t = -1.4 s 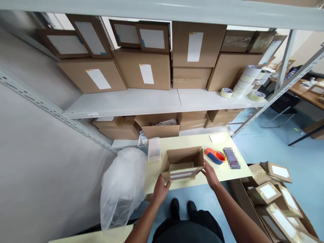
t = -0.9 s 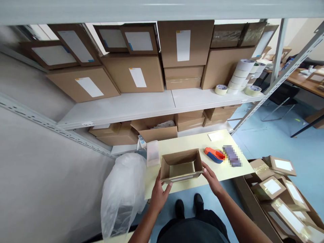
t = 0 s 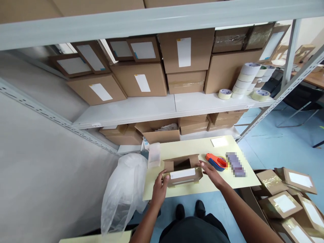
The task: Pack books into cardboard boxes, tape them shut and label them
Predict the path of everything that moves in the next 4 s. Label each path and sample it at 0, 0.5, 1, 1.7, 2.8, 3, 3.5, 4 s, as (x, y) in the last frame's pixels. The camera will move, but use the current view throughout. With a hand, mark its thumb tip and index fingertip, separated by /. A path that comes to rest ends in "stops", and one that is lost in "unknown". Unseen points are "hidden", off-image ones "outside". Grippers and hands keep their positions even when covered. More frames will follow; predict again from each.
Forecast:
small cardboard box with white labels: (183, 171) (181, 170) (182, 170) (182, 169) (186, 177) (186, 176) (184, 180) (174, 188)
orange and blue tape dispenser: (217, 162) (217, 162) (217, 162) (217, 162) (216, 160) (211, 160) (191, 175) (189, 177)
left hand: (167, 175)/(167, 171) (166, 174)/(160, 169) (166, 167)/(166, 165) (167, 162)/(169, 164) (170, 176)/(169, 173) (170, 176)/(169, 172) (173, 175)/(171, 172) (174, 177)/(180, 179)
right hand: (201, 164)/(197, 166) (194, 168)/(191, 160) (194, 165)/(193, 162) (192, 159)/(190, 156) (216, 165)/(216, 163) (214, 165)/(214, 164) (195, 173)/(200, 174) (191, 175)/(197, 176)

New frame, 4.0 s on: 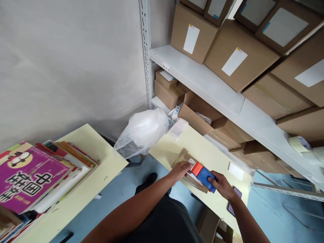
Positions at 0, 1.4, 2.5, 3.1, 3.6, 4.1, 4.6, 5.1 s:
small cardboard box with white labels: (188, 171) (188, 171) (188, 171) (191, 173) (193, 174) (195, 175) (200, 177) (202, 172)
orange and blue tape dispenser: (204, 175) (200, 175) (194, 168) (194, 167) (194, 167) (202, 175) (200, 174) (223, 189)
left hand: (193, 164)/(194, 169) (188, 162)/(190, 167) (179, 156)/(179, 160) (183, 168)/(184, 155) (182, 166)/(186, 152) (182, 166)/(185, 154) (187, 180)/(195, 157) (183, 176)/(194, 156)
right hand: (208, 177)/(209, 181) (205, 178)/(206, 181) (196, 167)/(199, 172) (196, 166)/(199, 172) (196, 166)/(200, 173) (205, 174)/(208, 181) (201, 173)/(204, 178) (225, 190)/(228, 193)

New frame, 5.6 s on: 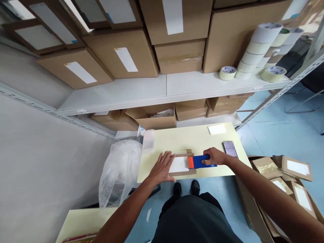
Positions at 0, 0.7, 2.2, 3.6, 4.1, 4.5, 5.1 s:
small cardboard box with white labels: (180, 165) (181, 164) (178, 162) (178, 154) (180, 152) (183, 154) (178, 153)
orange and blue tape dispenser: (201, 161) (215, 162) (212, 152) stops
left hand: (176, 180)/(175, 155) (176, 177)/(179, 158) (176, 175)/(178, 157) (167, 163)/(164, 156) (162, 167)/(164, 156) (159, 157)/(163, 155) (172, 157)/(171, 154)
right hand: (204, 162)/(207, 162) (218, 163)/(222, 162) (187, 165)/(193, 154) (192, 165)/(194, 156) (195, 162)/(195, 156) (201, 160)/(201, 157) (185, 159)/(186, 151)

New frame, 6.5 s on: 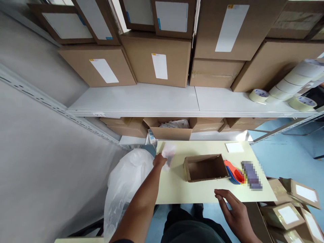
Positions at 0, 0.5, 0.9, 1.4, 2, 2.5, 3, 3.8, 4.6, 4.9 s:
orange and blue tape dispenser: (235, 173) (235, 173) (235, 173) (235, 173) (235, 173) (235, 173) (235, 173) (235, 173) (235, 162) (218, 171)
book in white bubble wrap: (168, 154) (161, 154) (201, 152) (207, 169) (206, 168) (211, 169) (211, 169) hidden hidden hidden
left hand: (166, 160)/(163, 156) (162, 158)/(160, 154) (194, 158)/(192, 153) (197, 169)/(199, 165) (202, 167)/(198, 163) (196, 165)/(196, 159) (196, 176)/(190, 163) (196, 169)/(192, 166) stops
right hand: (219, 198)/(215, 194) (225, 182)/(222, 174) (221, 174)/(219, 167) (221, 177)/(220, 165) (222, 181)/(218, 168) (222, 180)/(217, 175) (221, 175)/(218, 177) (226, 170)/(223, 164) (241, 164)/(240, 167) (221, 171)/(226, 171)

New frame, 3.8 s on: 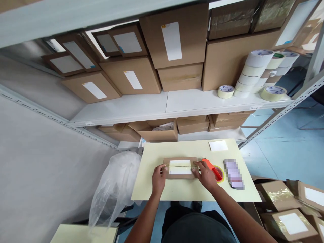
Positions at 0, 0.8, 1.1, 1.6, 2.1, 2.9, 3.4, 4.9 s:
orange and blue tape dispenser: (214, 170) (197, 160) (181, 169) (180, 170) (174, 170) (172, 168) (170, 167) (207, 166)
left hand: (166, 168)/(166, 166) (166, 167)/(164, 167) (165, 168)/(164, 167) (168, 168)/(171, 172) (158, 169)/(162, 169) (162, 170)/(162, 167) (161, 167)/(163, 161) (185, 180)/(182, 158)
right hand: (196, 169)/(195, 163) (200, 162)/(203, 165) (184, 169)/(189, 169) (182, 170)/(188, 170) (176, 169)/(182, 171) (174, 166)/(180, 168) (171, 165)/(178, 168) (209, 167)/(216, 169)

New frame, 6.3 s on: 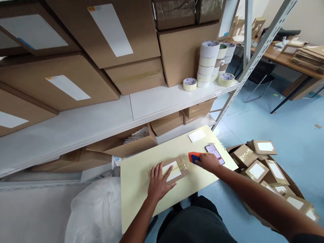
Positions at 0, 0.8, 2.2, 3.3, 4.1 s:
small cardboard box with white labels: (172, 171) (168, 174) (154, 182) (159, 176) (152, 181)
orange and blue tape dispenser: (198, 159) (197, 160) (193, 174) (191, 198) (183, 201)
left hand: (173, 182)/(173, 166) (171, 186)/(170, 169) (152, 175)/(150, 168) (172, 177)/(171, 184) (167, 172)/(170, 169)
right hand: (197, 160)/(201, 160) (178, 181)/(183, 165) (198, 185)/(195, 179) (194, 210)/(197, 208) (183, 197)/(182, 209)

